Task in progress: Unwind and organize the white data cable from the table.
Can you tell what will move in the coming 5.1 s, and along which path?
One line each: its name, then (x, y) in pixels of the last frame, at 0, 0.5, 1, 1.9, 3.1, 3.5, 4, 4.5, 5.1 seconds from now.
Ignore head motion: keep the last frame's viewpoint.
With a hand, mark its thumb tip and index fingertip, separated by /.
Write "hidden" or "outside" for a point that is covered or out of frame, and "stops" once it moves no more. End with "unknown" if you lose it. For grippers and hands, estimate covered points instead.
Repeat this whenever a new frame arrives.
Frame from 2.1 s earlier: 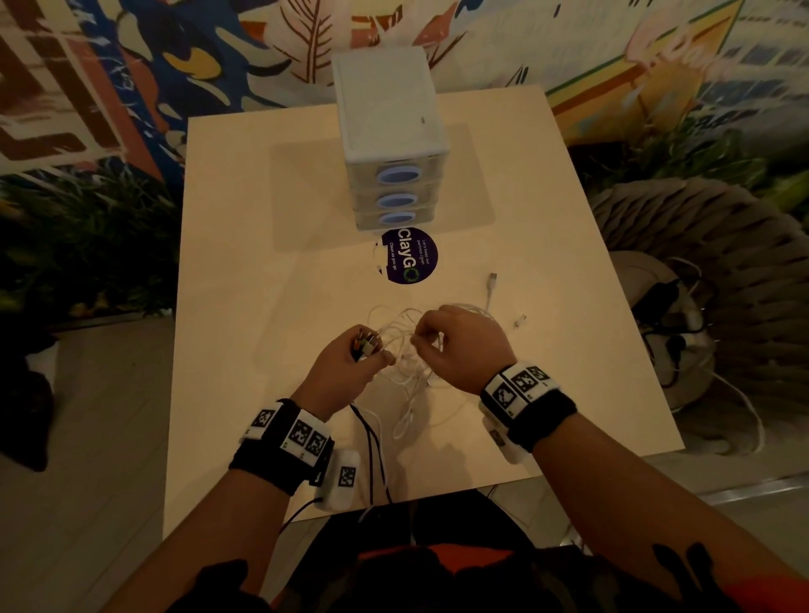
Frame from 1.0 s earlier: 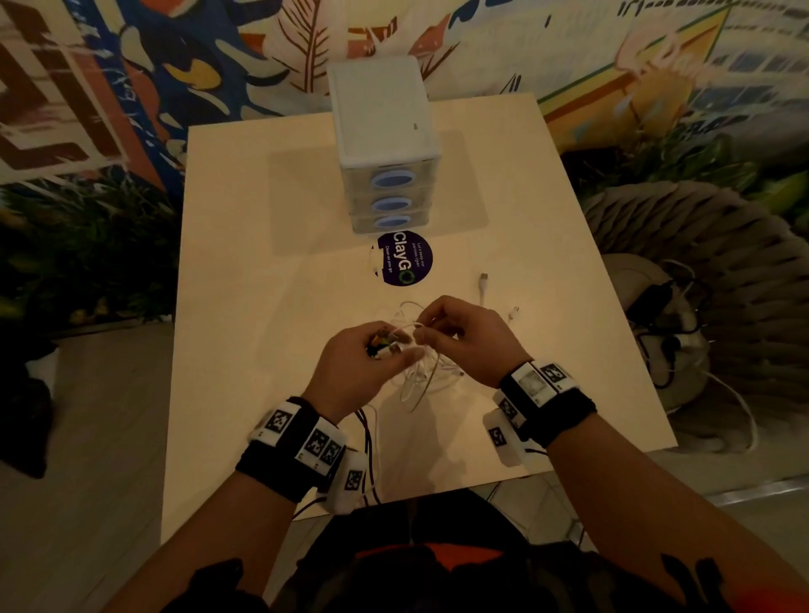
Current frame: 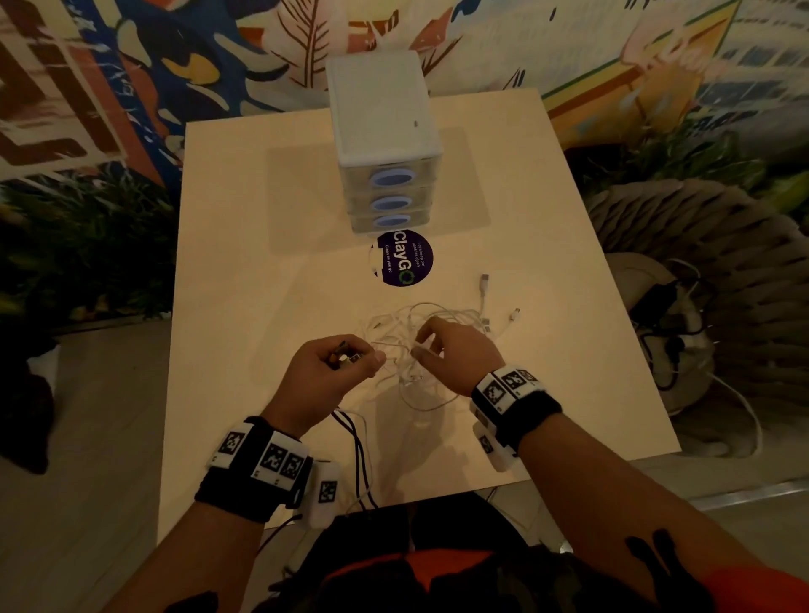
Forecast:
tangle of white cables: (417, 354) (415, 340) (434, 345) (450, 436) (486, 497) stops
bunch of black and white USB cables: (345, 355) (345, 367) (345, 369) (349, 358) (399, 384) (405, 395) (365, 342) (336, 325) (342, 335)
left hand: (379, 353)/(375, 369) (383, 364)/(373, 374) (377, 374)/(366, 389) (387, 355)/(363, 381) (431, 392)/(425, 395) (433, 406)/(424, 408) (392, 321)/(413, 347) (359, 299)/(359, 335) (371, 307)/(365, 358)
right hand: (411, 347)/(419, 338) (436, 326)/(439, 330) (443, 307)/(449, 325) (439, 311)/(445, 335) (483, 385)/(459, 406) (432, 336)/(415, 350) (431, 361)/(422, 371) (437, 415)/(437, 437) (464, 528)/(440, 468)

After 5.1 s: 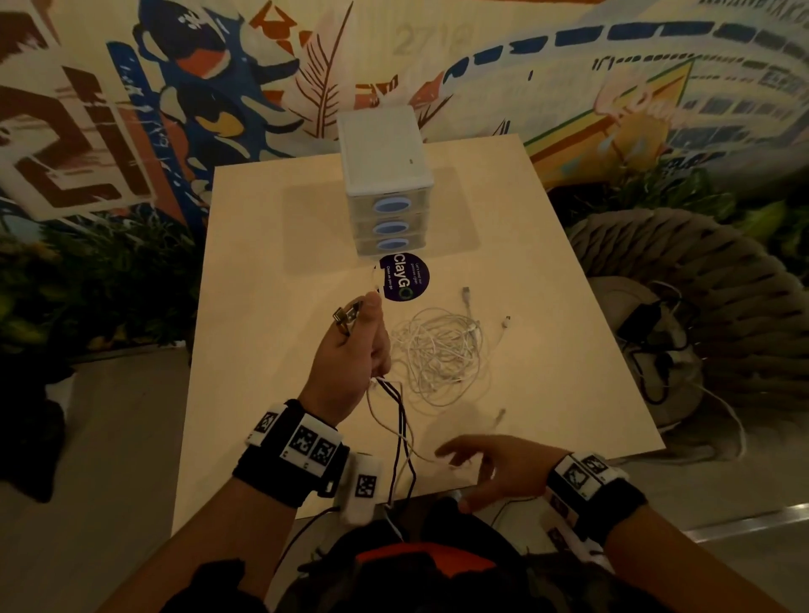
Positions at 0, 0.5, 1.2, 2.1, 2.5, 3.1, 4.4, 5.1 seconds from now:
bunch of black and white USB cables: (349, 320) (369, 322) (362, 318) (305, 339) (290, 326) (311, 332) (307, 357) (314, 348)
left hand: (373, 296)/(368, 339) (396, 296)/(401, 341) (391, 309)/(411, 328) (329, 327)/(342, 351) (319, 312)/(332, 340) (337, 321)/(346, 350) (332, 350)/(342, 377) (335, 340)/(346, 365)
right hand: (459, 505)/(437, 456) (377, 395)/(380, 407) (409, 387)/(421, 413) (436, 402)/(431, 368) (374, 434)/(401, 461) (445, 499)/(452, 521) (386, 369)/(382, 359) (385, 365)/(379, 363)

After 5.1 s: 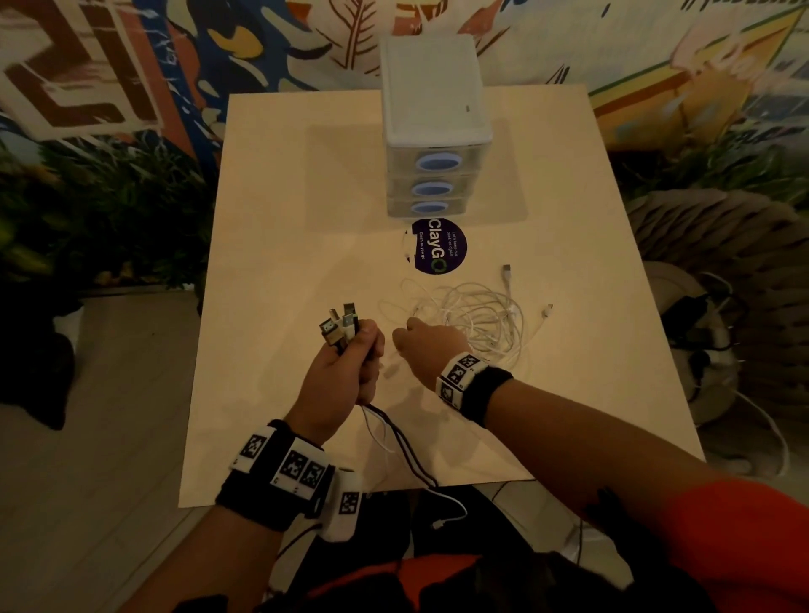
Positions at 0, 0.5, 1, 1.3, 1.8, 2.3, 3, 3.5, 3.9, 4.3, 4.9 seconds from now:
tangle of white cables: (474, 322) (466, 350) (505, 333) (490, 332) (491, 338) (510, 322) (486, 332) (489, 329) (494, 329) (487, 327) (481, 325)
bunch of black and white USB cables: (341, 330) (388, 318) (385, 297) (346, 295) (395, 304) (460, 351) (442, 370) (425, 366) (441, 375) (428, 365) (430, 343)
left hand: (366, 323)/(377, 353) (434, 316)/(433, 307) (415, 289)/(433, 310) (372, 276)/(394, 309) (419, 293)/(432, 316) (471, 351)/(474, 373) (453, 364)/(450, 397) (442, 361)/(444, 381) (462, 396)/(459, 387) (448, 381)/(452, 372) (446, 347)/(450, 346)
right hand: (412, 346)/(405, 343) (440, 310)/(443, 303) (436, 374)/(422, 379) (487, 369)/(474, 367) (538, 292)/(530, 284) (466, 368)/(472, 350) (489, 389)/(504, 378) (536, 365)/(521, 354) (506, 338)/(507, 359) (516, 347)/(502, 350) (498, 325)/(480, 327)

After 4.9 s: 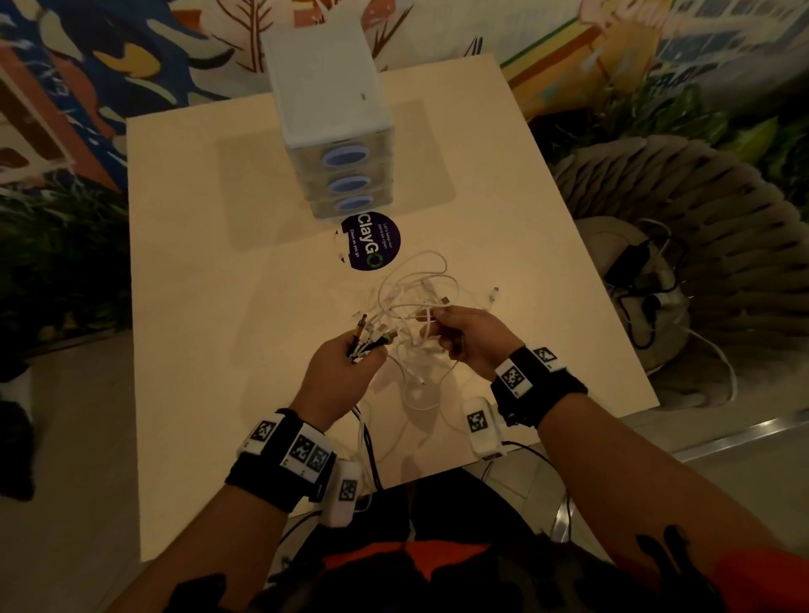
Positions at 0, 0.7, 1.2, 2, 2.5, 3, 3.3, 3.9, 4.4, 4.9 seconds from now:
tangle of white cables: (411, 316) (408, 311) (410, 312) (419, 310) (419, 313) (423, 319) (430, 314) (426, 318) (432, 304) (425, 326)
bunch of black and white USB cables: (367, 343) (352, 321) (359, 318) (333, 308) (360, 311) (380, 313) (379, 310) (386, 318) (367, 332) (378, 319)
left hand: (384, 343)/(386, 342) (376, 310)/(374, 307) (388, 315)/(384, 313) (359, 300)/(363, 306) (390, 315)/(385, 299) (398, 307)/(401, 291) (398, 304)/(401, 292) (406, 309)/(411, 307) (407, 337)/(394, 328) (400, 314)/(400, 311)
right hand: (436, 311)/(419, 316) (410, 310)/(403, 315) (400, 315)/(395, 318) (437, 295)/(469, 283) (406, 307)/(406, 309) (431, 259)/(420, 271) (451, 255)/(440, 277) (411, 302)/(422, 319) (460, 248)/(441, 260) (431, 287)/(412, 297)

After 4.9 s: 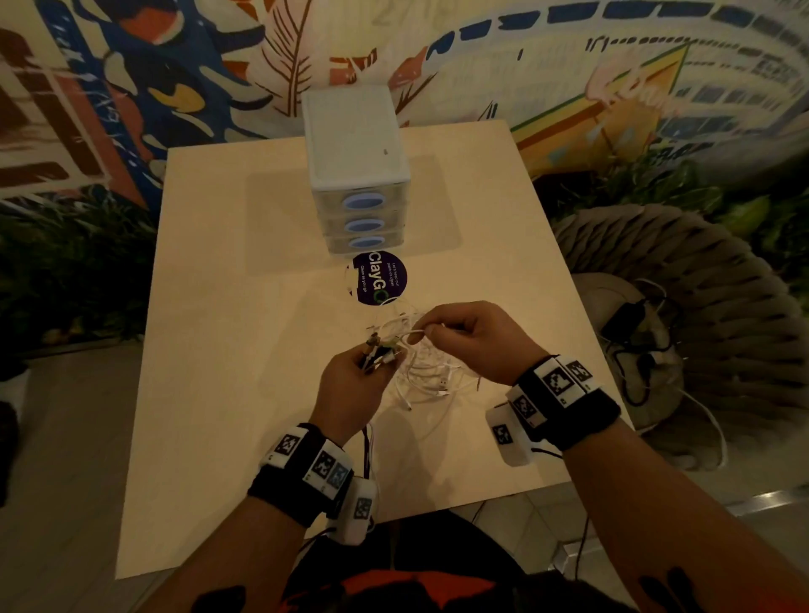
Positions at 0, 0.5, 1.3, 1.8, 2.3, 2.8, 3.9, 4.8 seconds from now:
bunch of black and white USB cables: (379, 353) (373, 348) (395, 354) (398, 353) (368, 351) (363, 357) (352, 362) (405, 380)
left hand: (400, 350)/(401, 347) (401, 345)/(398, 339) (421, 362)/(418, 341) (417, 360)/(419, 341) (387, 352)/(394, 348) (394, 360)/(384, 349) (377, 362)/(377, 351) (421, 379)/(428, 360)
right hand: (431, 328)/(414, 336) (455, 314)/(448, 332) (417, 359)/(402, 364) (432, 313)/(418, 318) (445, 368)/(456, 375) (442, 368)/(450, 410) (491, 401)/(488, 436) (458, 342)/(434, 405)

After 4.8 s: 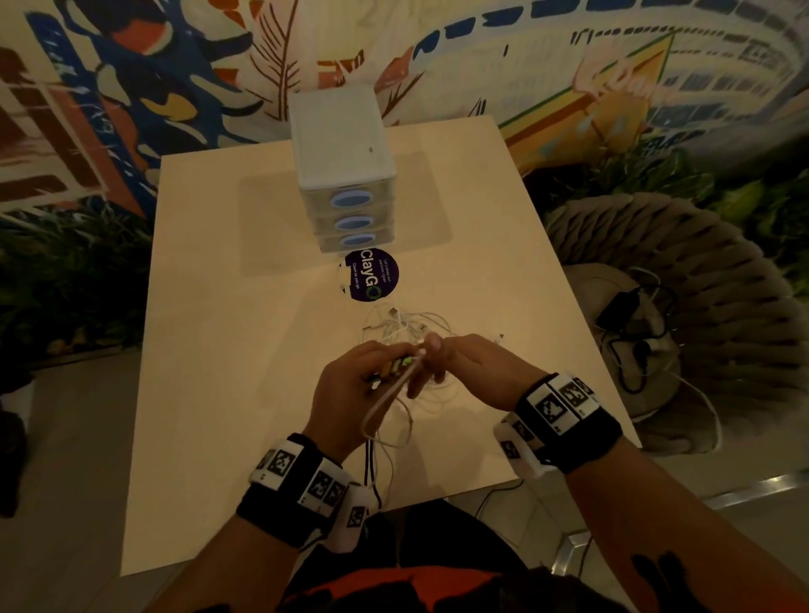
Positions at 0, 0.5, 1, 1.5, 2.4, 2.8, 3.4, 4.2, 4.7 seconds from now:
tangle of white cables: (421, 344) (415, 360) (424, 359) (427, 353) (418, 355) (410, 367) (431, 360) (426, 363) (423, 371)
bunch of black and white USB cables: (393, 369) (325, 345) (336, 342) (347, 336) (363, 331) (339, 331) (328, 340) (331, 358) (338, 355)
left hand: (409, 368)/(415, 349) (349, 334)/(339, 312) (354, 332)/(353, 317) (373, 325)/(371, 316) (388, 331)/(398, 315) (364, 339)/(375, 333) (351, 337)/(363, 333) (350, 352)/(355, 338) (360, 351)/(370, 340)
right hand: (439, 327)/(421, 391) (461, 339)/(454, 335) (474, 271)/(463, 279) (428, 284)/(420, 278) (435, 320)/(425, 289) (377, 337)/(379, 325) (418, 291)/(414, 306) (438, 290)/(438, 290) (458, 395)/(469, 407)

